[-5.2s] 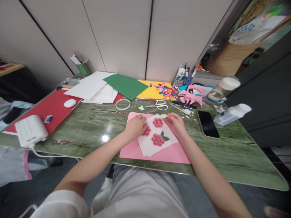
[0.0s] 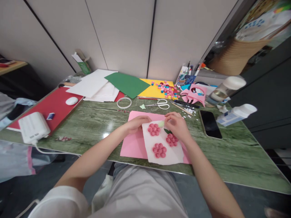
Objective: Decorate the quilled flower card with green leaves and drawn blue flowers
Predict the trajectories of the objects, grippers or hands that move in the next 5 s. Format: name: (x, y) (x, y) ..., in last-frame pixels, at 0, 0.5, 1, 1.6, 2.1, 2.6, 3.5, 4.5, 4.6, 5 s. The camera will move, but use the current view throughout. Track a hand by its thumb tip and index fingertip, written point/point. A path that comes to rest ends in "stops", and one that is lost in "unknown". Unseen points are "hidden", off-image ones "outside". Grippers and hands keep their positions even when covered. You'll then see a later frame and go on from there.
light green paper leaf: (161, 124) (161, 124) (161, 124) (163, 120) (157, 122) (156, 119) (155, 117) (166, 120) stops
left hand: (152, 122)/(152, 124) (152, 122)/(152, 124) (152, 122)/(152, 124) (149, 118)/(150, 118) (155, 124)/(154, 122) (153, 118)/(152, 120) (152, 118)/(151, 119) (150, 123)/(146, 122) (150, 124)/(148, 123) (151, 122)/(150, 124)
right hand: (167, 122)/(166, 124) (166, 123)/(166, 124) (166, 123)/(166, 125) (170, 119)/(169, 121) (160, 125)/(159, 125) (159, 123)/(160, 122) (160, 121)/(160, 123) (171, 119)/(172, 122) (171, 120)/(171, 123) (173, 118)/(172, 120)

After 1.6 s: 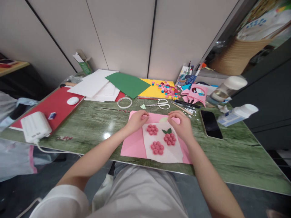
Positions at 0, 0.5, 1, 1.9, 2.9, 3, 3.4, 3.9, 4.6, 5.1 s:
white card with pink quilled flowers: (162, 142) (162, 142) (162, 142) (162, 142) (162, 141) (164, 143) (166, 141) (160, 132) stops
light green paper leaf: (164, 120) (157, 122) (156, 119) (155, 116) (166, 120) (166, 121) (167, 120) (173, 112) (169, 119) (167, 118)
left hand: (150, 118)/(150, 118) (155, 124)/(154, 122) (153, 118)/(153, 120) (152, 118)/(151, 119) (150, 123)/(147, 122) (150, 123)/(148, 123) (151, 122)/(151, 123) (148, 115)/(148, 111) stops
right hand: (170, 119)/(169, 121) (160, 125)/(159, 125) (160, 123)/(160, 122) (160, 121)/(161, 123) (172, 119)/(172, 122) (171, 120)/(171, 123) (173, 118)/(172, 120) (179, 113)/(178, 115) (175, 118)/(175, 120) (174, 117)/(174, 119)

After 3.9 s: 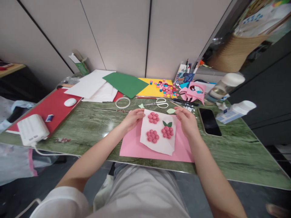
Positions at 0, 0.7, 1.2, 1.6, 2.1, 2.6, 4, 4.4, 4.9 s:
light green paper leaf: (171, 111) (167, 118) (166, 117) stops
right hand: (177, 112)/(176, 113) (173, 117)/(173, 119) (172, 116)/(172, 118) (171, 116)/(172, 118) (170, 116)/(170, 119) (171, 117)/(171, 119) (169, 116)/(169, 118) stops

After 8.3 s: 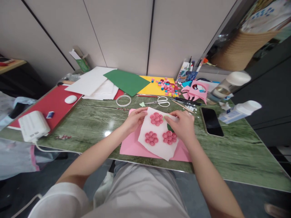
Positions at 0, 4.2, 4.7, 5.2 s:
thin white tape roll: (123, 101) (125, 100) (126, 99) (141, 104)
left hand: (148, 114)/(149, 109) (131, 104)/(134, 99) (132, 104)/(134, 99) (146, 112)/(149, 105)

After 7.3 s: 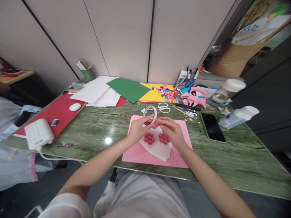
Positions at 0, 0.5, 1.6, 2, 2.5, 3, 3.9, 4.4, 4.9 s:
left hand: (153, 125)/(154, 114) (153, 125)/(155, 115) (153, 125)/(155, 116) (153, 126)/(156, 117) (153, 126)/(156, 120) (154, 126)/(157, 120) (154, 125)/(153, 115) (154, 125)/(154, 117) (152, 126)/(155, 118)
right hand: (161, 125)/(156, 121) (161, 126)/(157, 122) (160, 126)/(157, 124) (160, 126)/(156, 122) (159, 126)/(158, 126) (159, 126)/(159, 128) (159, 125)/(160, 115) (161, 124)/(163, 114) (157, 125)/(157, 116)

